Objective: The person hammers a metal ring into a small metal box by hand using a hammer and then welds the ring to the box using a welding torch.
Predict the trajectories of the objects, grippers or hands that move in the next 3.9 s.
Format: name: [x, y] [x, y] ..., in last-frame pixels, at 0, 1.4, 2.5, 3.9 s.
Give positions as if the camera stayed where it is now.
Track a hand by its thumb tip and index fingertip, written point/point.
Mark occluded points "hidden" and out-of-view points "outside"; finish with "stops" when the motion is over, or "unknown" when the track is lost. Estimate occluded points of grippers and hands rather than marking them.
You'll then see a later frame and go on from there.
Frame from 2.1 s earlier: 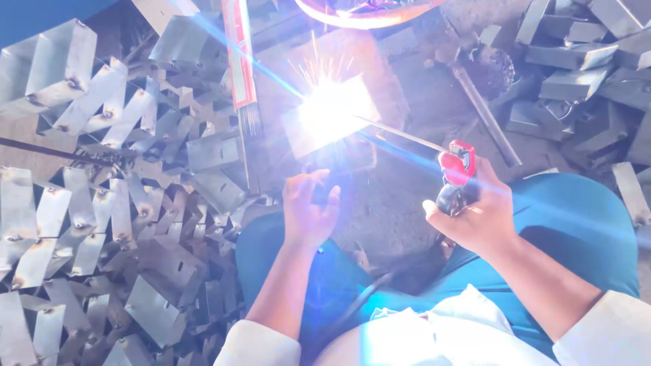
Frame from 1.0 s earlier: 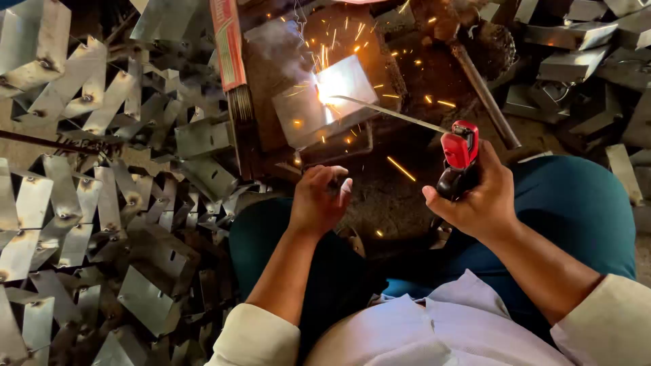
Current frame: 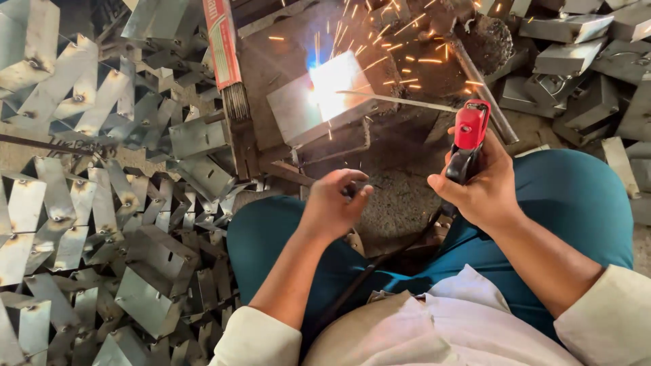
red and black welding torch (electrode holder): [467, 140] [396, 209] [396, 213] hidden
small metal box: [320, 99] [320, 99] [320, 99] [333, 106]
left hand: [370, 189]/[365, 176] [431, 230]/[439, 220] [437, 231]/[445, 220] [328, 151]/[280, 100]
right hand: [431, 178]/[451, 136] [383, 240]/[385, 196] [377, 245]/[371, 201] outside

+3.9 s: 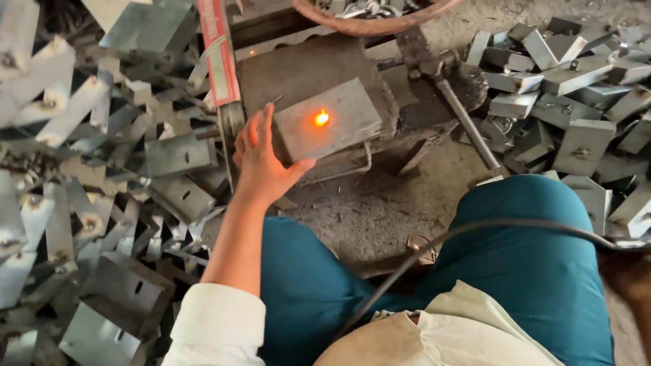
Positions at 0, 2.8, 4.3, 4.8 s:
small metal box: hidden [153, 234] [376, 177] [398, 152]
left hand: [309, 164]/[269, 108] [132, 246]/[140, 248] [447, 48]/[397, 38] [376, 76]/[378, 108]

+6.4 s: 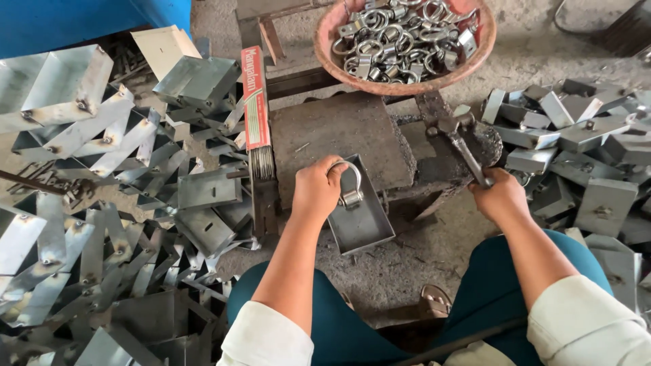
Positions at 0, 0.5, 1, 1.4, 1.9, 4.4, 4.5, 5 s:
red and black welding torch (electrode holder): hidden hidden hidden hidden hidden hidden [578, 208] [467, 212]
small metal box: [357, 208] [356, 207] [360, 209] [364, 203] [362, 219] [328, 160] stops
metal ring with tab: [348, 183] [347, 182] [346, 182] [349, 181] [352, 196] hidden hidden hidden
metal hammer: [463, 150] [581, 171] [414, 197] [503, 160] [445, 172] [461, 165] stops
left hand: [344, 164]/[342, 159] [346, 162]/[343, 157] [348, 167]/[342, 156] [348, 167]/[333, 162] [339, 181]/[335, 170] [316, 149]/[316, 146] stops
right hand: [470, 186]/[485, 172] [575, 197]/[540, 179] [446, 244]/[450, 249] [487, 217]/[473, 213] [470, 211]/[474, 217] outside [592, 206]/[592, 187] [429, 236]/[459, 203]

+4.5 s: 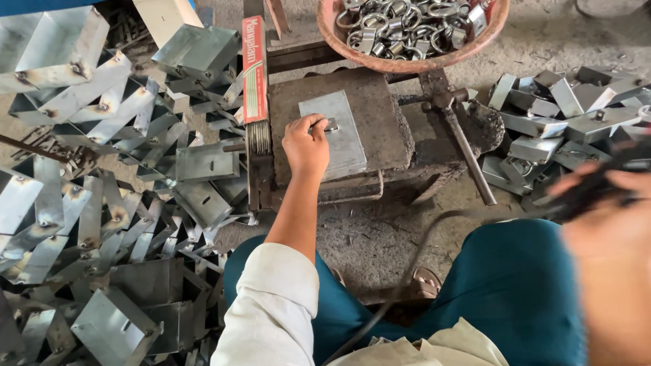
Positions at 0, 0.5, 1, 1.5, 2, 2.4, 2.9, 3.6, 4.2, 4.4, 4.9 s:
red and black welding torch (electrode holder): [590, 188] [471, 189] [448, 195] [443, 196] [437, 199] [440, 198] [438, 199] [448, 195] [440, 195] stops
right hand: [605, 186]/[607, 167] [432, 213]/[464, 180] [412, 220]/[441, 189] [409, 224]/[438, 189] [406, 226]/[433, 192] [406, 224]/[433, 193] [407, 226]/[433, 191] [407, 221]/[436, 188] [405, 222]/[430, 190] stops

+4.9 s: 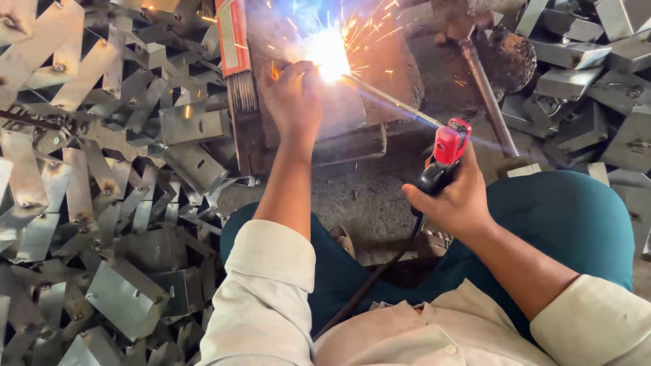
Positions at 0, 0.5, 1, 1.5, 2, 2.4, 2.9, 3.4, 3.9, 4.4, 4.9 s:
red and black welding torch (electrode holder): [446, 156] [465, 146] [467, 143] [470, 144] [505, 140] [501, 146] hidden hidden hidden hidden hidden
small metal box: [327, 81] [325, 80] [323, 88] [312, 97] [299, 97] [304, 103] [321, 110] [393, 138] [399, 134] [353, 103] [352, 98]
metal ring with tab: hidden hidden hidden hidden [298, 120] [310, 130] [323, 135] [378, 162] [385, 156] [381, 98] [381, 99]
left hand: [311, 72]/[312, 67] [310, 69]/[308, 65] [309, 71]/[305, 71] [356, 129]/[286, 118] [264, 135]/[293, 116] [270, 161]/[346, 148] [283, 162]/[356, 154] [319, 164]/[397, 174] [327, 159]/[383, 161] [361, 139]/[357, 138] [352, 140]/[354, 129]
right hand: [407, 190]/[437, 150] [417, 176]/[452, 145] [422, 171]/[457, 138] [427, 166]/[460, 136] [455, 160]/[491, 132] [454, 165]/[490, 135] unknown

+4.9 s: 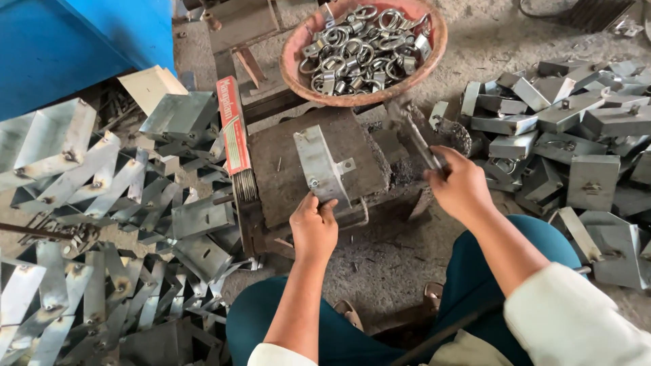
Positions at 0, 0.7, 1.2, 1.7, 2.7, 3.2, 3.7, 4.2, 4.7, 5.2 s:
metal ring with tab: [346, 166] [344, 165] [312, 180] [303, 188] hidden hidden hidden hidden hidden hidden
metal hammer: [420, 140] [400, 151] [404, 173] [426, 156] [433, 156] stops
left hand: [327, 201]/[327, 192] [321, 200]/[325, 196] [327, 204]/[328, 199] [332, 209]/[334, 194] [321, 191]/[328, 196] [319, 207]/[321, 210] [290, 212]/[286, 206] stops
right hand: [428, 174]/[434, 150] [419, 210]/[425, 190] [427, 211]/[428, 183] [446, 186]/[441, 162] unknown

